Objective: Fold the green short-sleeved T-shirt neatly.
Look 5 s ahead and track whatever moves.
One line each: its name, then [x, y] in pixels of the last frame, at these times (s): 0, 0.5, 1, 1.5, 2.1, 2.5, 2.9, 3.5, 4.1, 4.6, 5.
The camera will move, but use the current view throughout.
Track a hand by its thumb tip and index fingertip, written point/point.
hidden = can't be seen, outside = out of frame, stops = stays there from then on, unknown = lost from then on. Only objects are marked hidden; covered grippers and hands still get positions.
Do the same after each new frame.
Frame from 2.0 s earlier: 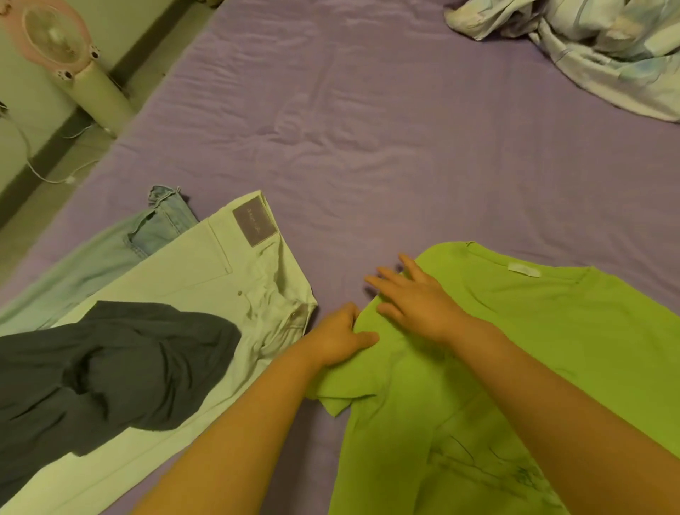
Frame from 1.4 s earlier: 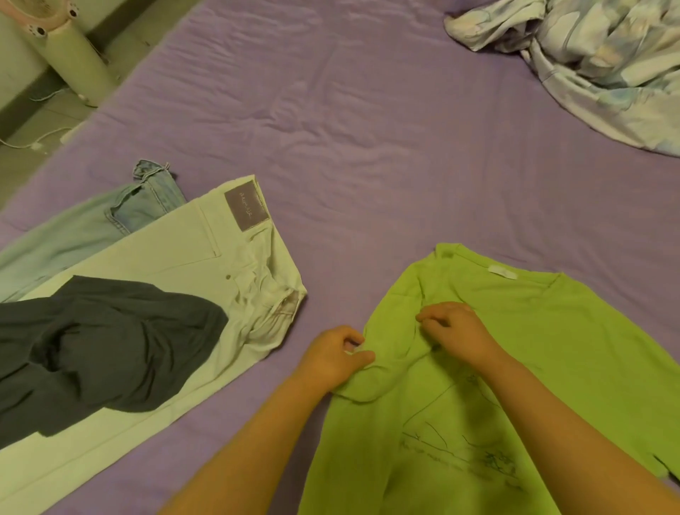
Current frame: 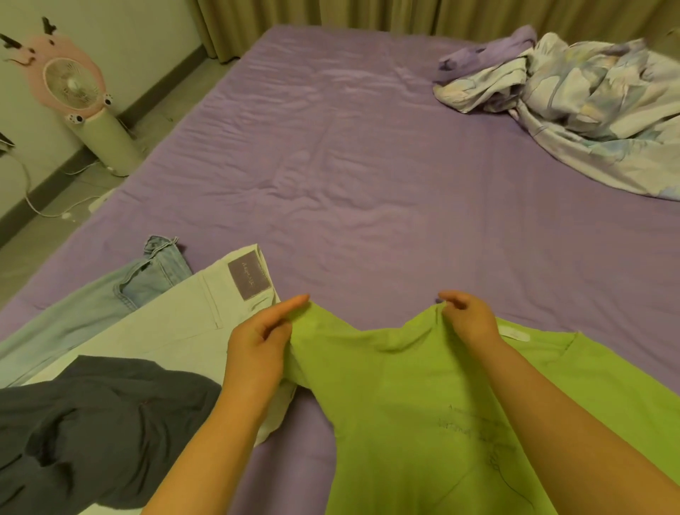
lime green T-shirt: [489, 467] [478, 457] [472, 459] [469, 471] [396, 500] [396, 500] [396, 500] [438, 473] [452, 469] outside outside
off-white pants: [159, 334] [159, 334] [159, 334] [159, 334] [182, 341] [152, 416] [131, 417] [122, 418] stops
left hand: [287, 322]/[306, 294] [304, 320]/[304, 311] [302, 304]/[273, 286] [291, 345]/[262, 301] [211, 362]/[223, 358] [11, 359]/[32, 346] [116, 405]/[133, 386] [314, 346]/[300, 344] [297, 290]/[292, 291] [304, 458]/[309, 465] outside
right hand: [445, 308]/[441, 295] [440, 303]/[437, 296] [445, 301]/[458, 280] [378, 348]/[389, 314] [248, 401]/[296, 353] [46, 490]/[78, 408] [143, 486]/[129, 460] [336, 408]/[355, 364] [342, 416]/[360, 376] [380, 505]/[387, 472] outside

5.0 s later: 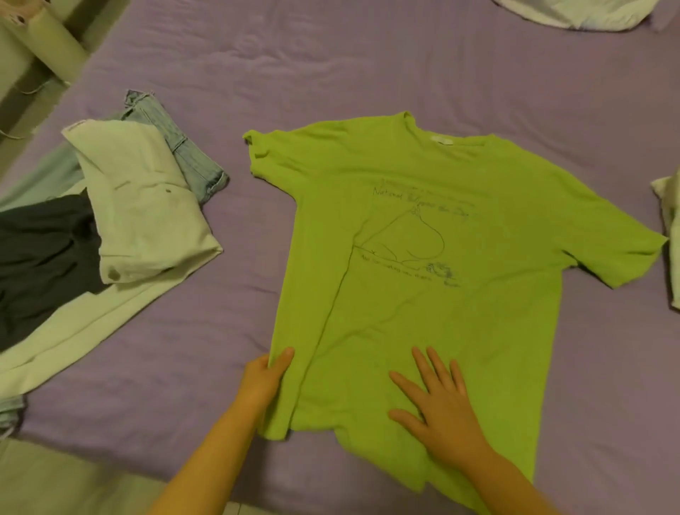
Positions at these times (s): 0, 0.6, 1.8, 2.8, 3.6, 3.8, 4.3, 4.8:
lime green T-shirt: [414, 276] [408, 293] [402, 316] [394, 305] [394, 305] [406, 288] [402, 287] [391, 290]
left hand: [291, 348]/[295, 356] [250, 395]/[255, 395] [251, 434]/[238, 404] [450, 460]/[445, 473] [523, 281]/[511, 298] [544, 250]/[535, 264] [521, 173]/[535, 198] [516, 212]/[496, 197]
right hand: [394, 406]/[398, 387] [412, 460]/[411, 444] outside [553, 479]/[538, 452] [600, 310]/[596, 305] [613, 278]/[630, 281] [532, 248]/[532, 213] [534, 228]/[529, 236]

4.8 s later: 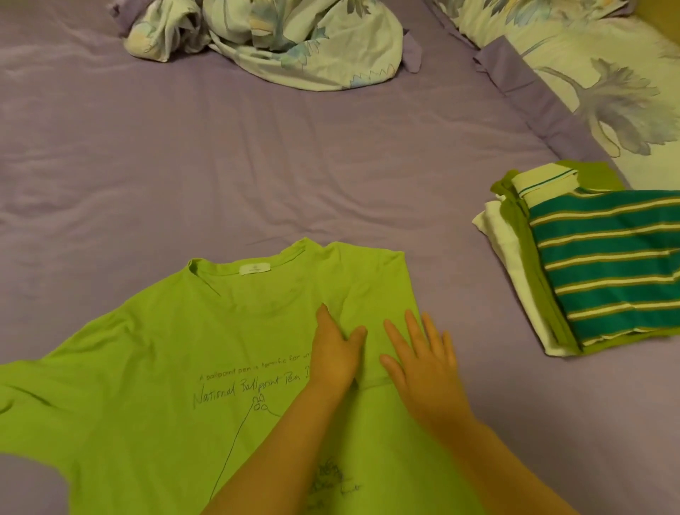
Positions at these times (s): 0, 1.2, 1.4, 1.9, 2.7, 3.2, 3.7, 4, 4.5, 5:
lime green T-shirt: [276, 457] [308, 424] [306, 416] [323, 411] [336, 424] [333, 429] [334, 444] [337, 467] [340, 470] [327, 459]
left hand: [362, 322]/[338, 306] outside outside [94, 408]/[103, 383] [119, 324]/[121, 311] [88, 322]/[84, 326] [117, 458]/[122, 443] outside outside outside
right hand: [385, 344]/[390, 334] [95, 381]/[114, 317] [78, 408]/[97, 346] [130, 381]/[166, 325] [170, 390]/[175, 331] [164, 394]/[175, 331] [206, 429]/[185, 404] outside/[210, 488] outside outside

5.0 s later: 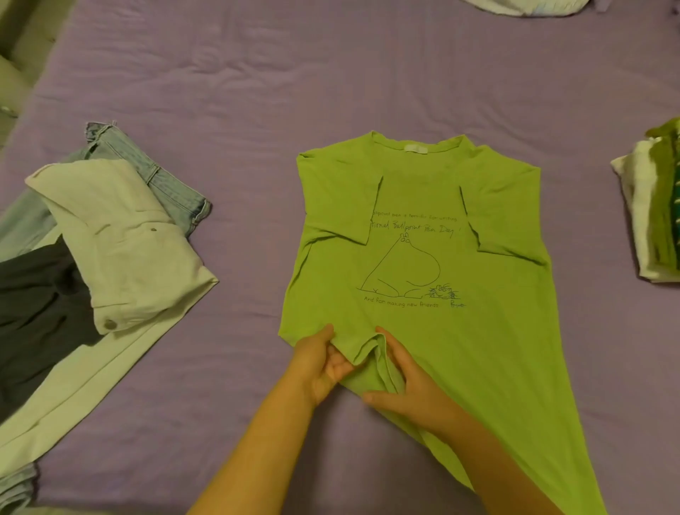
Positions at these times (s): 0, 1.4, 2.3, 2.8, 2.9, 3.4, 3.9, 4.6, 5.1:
lime green T-shirt: [430, 297] [423, 254] [416, 210] [408, 219] [406, 216] [405, 210] [371, 196] [363, 212] [379, 305]
left hand: [335, 328]/[352, 327] [325, 179]/[320, 184] [409, 172]/[405, 159] [437, 172]/[417, 161] [455, 191]/[439, 177] [486, 194]/[483, 183] [322, 147]/[348, 153] [328, 254]/[299, 247] [333, 365]/[342, 367]
right hand: [364, 398]/[371, 333] [475, 244]/[471, 248] [475, 162]/[479, 160] [538, 164]/[552, 157] [533, 186]/[551, 187] [506, 212]/[521, 183] [325, 213]/[335, 163] [396, 260]/[422, 250] [456, 352]/[454, 353]

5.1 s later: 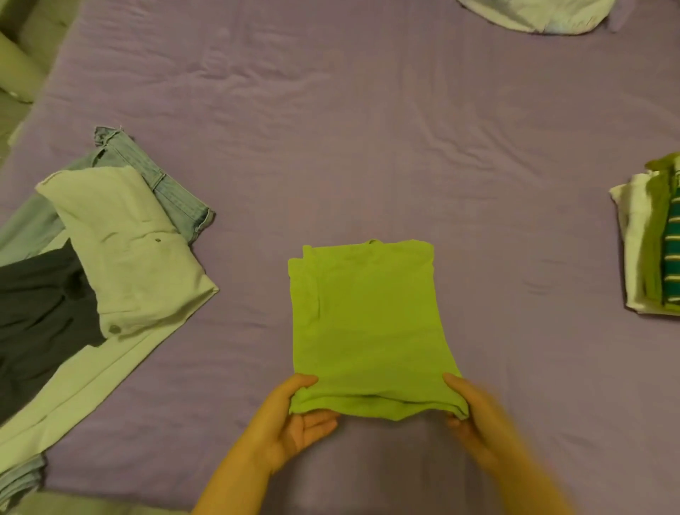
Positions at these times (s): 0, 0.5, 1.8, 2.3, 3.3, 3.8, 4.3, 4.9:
lime green T-shirt: [370, 329] [371, 290] [440, 455] hidden outside outside outside outside
left hand: [322, 386]/[331, 388] [319, 265]/[338, 270] [369, 392]/[388, 397] outside/[574, 485] outside outside/[672, 229] outside outside/[591, 509]
right hand: [440, 378]/[438, 380] [421, 277]/[415, 273] [432, 404]/[423, 371] outside/[668, 514] outside outside outside outside/[654, 487]

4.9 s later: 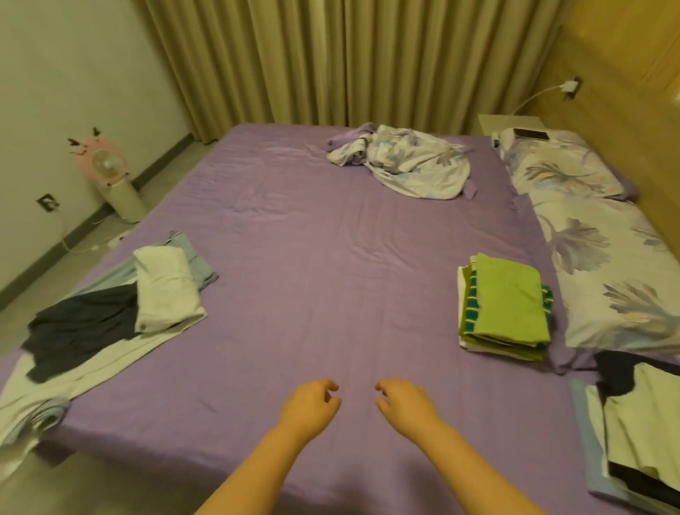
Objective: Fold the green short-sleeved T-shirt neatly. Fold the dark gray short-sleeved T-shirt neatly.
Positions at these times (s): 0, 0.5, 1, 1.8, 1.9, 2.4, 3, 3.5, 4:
dark gray T-shirt: [83, 327] [83, 327] [83, 327] [83, 327] [83, 327] [76, 316] [24, 240] outside outside
left hand: [339, 390]/[336, 381] [127, 508]/[134, 498] [46, 441]/[60, 440] [67, 317]/[69, 326] [74, 310]/[74, 317] [84, 303]/[95, 306] [30, 205]/[33, 206] outside outside
right hand: [376, 392]/[374, 378] [189, 477]/[197, 457] [123, 405]/[133, 397] [106, 308]/[116, 311] [109, 304]/[118, 307] [113, 300]/[124, 300] [23, 193]/[10, 189] outside outside

